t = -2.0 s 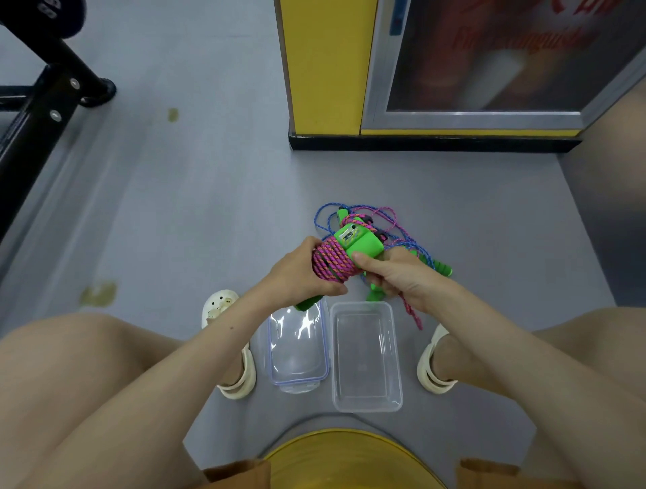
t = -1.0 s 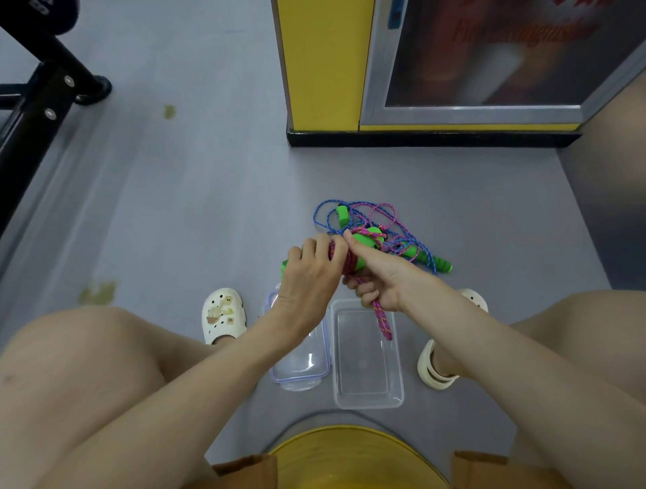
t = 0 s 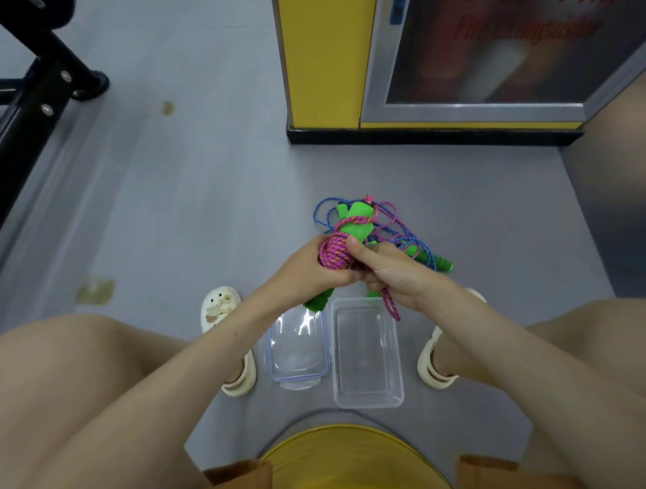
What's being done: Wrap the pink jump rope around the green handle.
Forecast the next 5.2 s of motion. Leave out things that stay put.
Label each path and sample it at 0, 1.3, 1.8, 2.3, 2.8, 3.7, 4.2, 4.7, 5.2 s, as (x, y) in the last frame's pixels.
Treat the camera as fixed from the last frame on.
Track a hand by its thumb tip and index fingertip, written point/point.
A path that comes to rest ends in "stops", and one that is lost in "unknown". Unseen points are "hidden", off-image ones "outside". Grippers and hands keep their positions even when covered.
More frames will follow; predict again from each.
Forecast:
pink jump rope with green handles: (338, 251) (364, 246) (360, 245) (359, 251) (341, 244) (337, 253) (336, 251) (335, 251) (342, 255)
left hand: (366, 271)/(349, 245) (379, 271)/(371, 251) (377, 281)/(376, 263) (370, 281)/(373, 259) (352, 272)/(350, 246) (350, 283)/(346, 257) (348, 281)/(346, 256) (346, 280)/(343, 256) (355, 283)/(356, 264)
right hand: (343, 235)/(351, 264) (386, 201)/(351, 222) (376, 194)/(349, 223) (390, 207)/(362, 231) (356, 243)/(357, 252) (354, 250)/(356, 244) (356, 250)/(354, 246) stops

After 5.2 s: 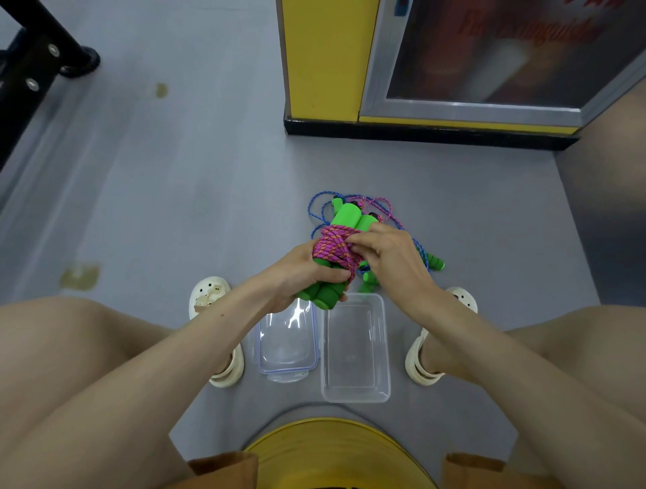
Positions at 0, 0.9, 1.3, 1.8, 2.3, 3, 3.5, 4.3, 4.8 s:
pink jump rope with green handles: (336, 249) (332, 265) (332, 267) (338, 255) (341, 248) (344, 261) (341, 262) (335, 264) (333, 253)
left hand: (348, 278)/(349, 259) (340, 292)/(343, 269) (339, 295)/(342, 270) (348, 283)/(348, 264) (351, 280)/(350, 257) (354, 287)/(350, 268) (350, 291)/(348, 267) (339, 292)/(340, 269) (338, 279)/(345, 261)
right hand: (351, 246)/(345, 240) (341, 264)/(347, 251) (338, 268)/(343, 258) (352, 249)/(360, 246) (359, 243)/(369, 239) (358, 246)/(371, 247) (359, 248)/(363, 247) (346, 257)/(353, 252) (353, 243)/(359, 236)

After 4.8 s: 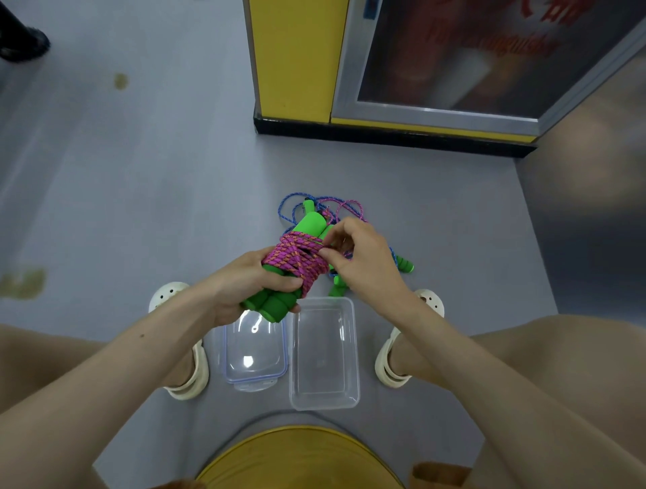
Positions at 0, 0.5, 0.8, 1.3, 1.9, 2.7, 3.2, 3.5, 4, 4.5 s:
pink jump rope with green handles: (297, 259) (301, 277) (305, 273) (294, 295) (294, 324) (300, 276) (312, 260) (307, 253) (314, 257) (327, 249)
left hand: (301, 286)/(309, 267) (308, 306)/(312, 285) (312, 301)/(314, 281) (286, 327)/(299, 306) (277, 354)/(291, 335) (299, 306)/(309, 282) (309, 286)/(319, 268) (306, 285)/(306, 251) (317, 285)/(317, 254) (334, 272)/(336, 255)
right hand: (317, 249)/(323, 242) (315, 270)/(323, 259) (326, 267)/(328, 254) (319, 286)/(310, 281) (313, 326)/(311, 319) (329, 274)/(339, 270) (353, 244)/(360, 247) (359, 234)/(358, 252) (347, 235)/(352, 257) (367, 219)/(369, 245)

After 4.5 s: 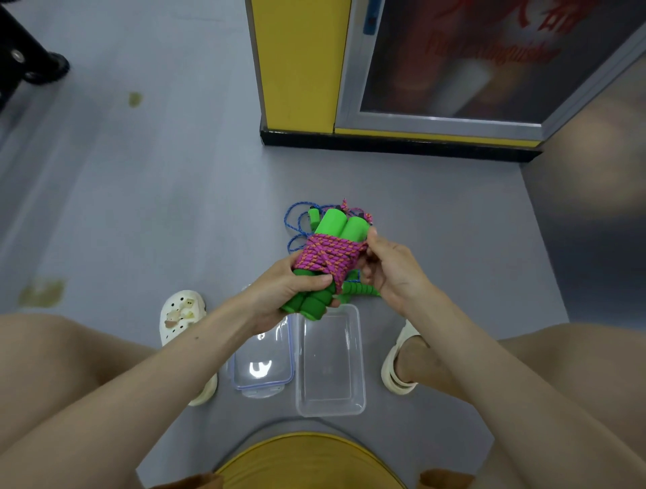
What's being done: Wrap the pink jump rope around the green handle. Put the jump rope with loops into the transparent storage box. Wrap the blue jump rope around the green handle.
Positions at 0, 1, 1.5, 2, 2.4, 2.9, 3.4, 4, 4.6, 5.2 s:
pink jump rope with green handles: (329, 258) (340, 330) (338, 347) stops
blue jump rope with green handles: (359, 287) (359, 287) (359, 287) (359, 287) (359, 287) (359, 287) (373, 282) (340, 248) (315, 203) (294, 189)
left hand: (335, 280)/(338, 264) (346, 328)/(346, 334) (338, 353)/(329, 351) (340, 350)/(337, 354) (324, 322)/(328, 320) (355, 294)/(358, 277) (348, 293)/(351, 279) (322, 268)/(319, 243) (336, 222)/(321, 241) (313, 204)/(338, 172)
right hand: (367, 228)/(369, 253) (369, 325)/(372, 338) (360, 342)/(358, 345) (352, 341)/(352, 346) (355, 320)/(356, 323) (368, 304)/(370, 312) (385, 300)/(402, 267) (331, 251)/(350, 257) (357, 181)/(342, 208) (304, 249)/(308, 239)

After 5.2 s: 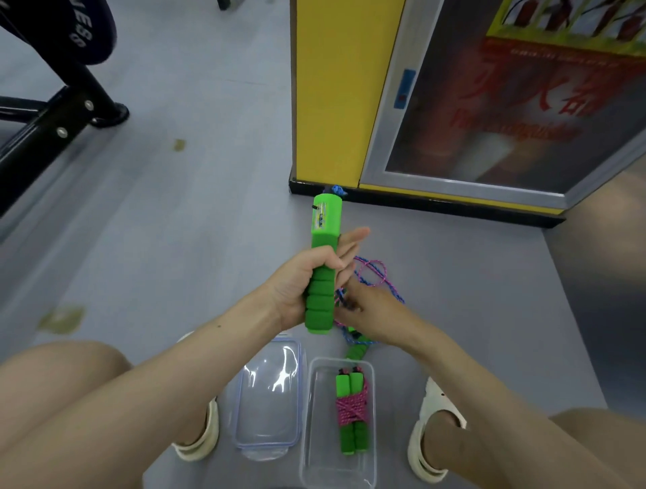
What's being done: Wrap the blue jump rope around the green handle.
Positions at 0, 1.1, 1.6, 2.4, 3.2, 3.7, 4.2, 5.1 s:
blue jump rope with green handles: (325, 252) (330, 273) (330, 263) (320, 285) (318, 261) (312, 258) (321, 285) (327, 254)
left hand: (343, 269)/(368, 238) (355, 287)/(398, 280) (349, 274)/(369, 222) (322, 320)/(331, 308) (334, 271)/(359, 222) (322, 287)/(333, 224) (320, 312)/(349, 304) (341, 273)/(356, 247)
right hand: (328, 308)/(331, 298) (362, 250)/(364, 261) (332, 295)/(328, 307) (361, 261)/(355, 269) (320, 298)/(311, 302) (327, 309)/(340, 320) (365, 250)/(359, 263) (324, 302)/(325, 311)

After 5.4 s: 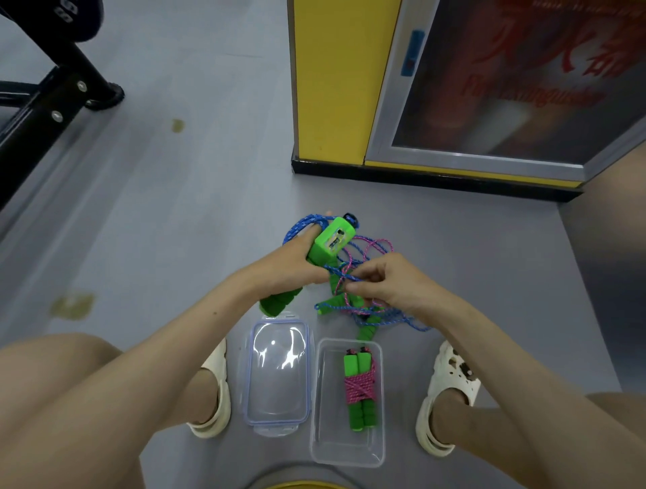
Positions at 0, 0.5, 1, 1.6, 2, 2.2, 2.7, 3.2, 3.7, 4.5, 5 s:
blue jump rope with green handles: (322, 250) (326, 269) (333, 253) (305, 223) (324, 268) (323, 271) (330, 252) (326, 240) (328, 273) (333, 267) (320, 252)
left hand: (330, 272)/(343, 231) (323, 299)/(343, 304) (351, 260)/(391, 239) (325, 249)/(326, 220) (325, 297)/(344, 284) (325, 300)/(357, 291) (345, 266)/(379, 245) (341, 269)/(349, 232) (327, 313)/(345, 289) (341, 291)/(372, 264) (331, 285)/(344, 238)
right hand: (343, 286)/(343, 292) (358, 258)/(356, 257) (350, 260)/(333, 253) (345, 281)/(347, 292) (362, 252)/(356, 255) (363, 247)/(359, 253) (352, 265)/(344, 265) (328, 290)/(326, 303) (354, 270)/(345, 261) (380, 286)/(361, 285) (326, 302)/(327, 311)

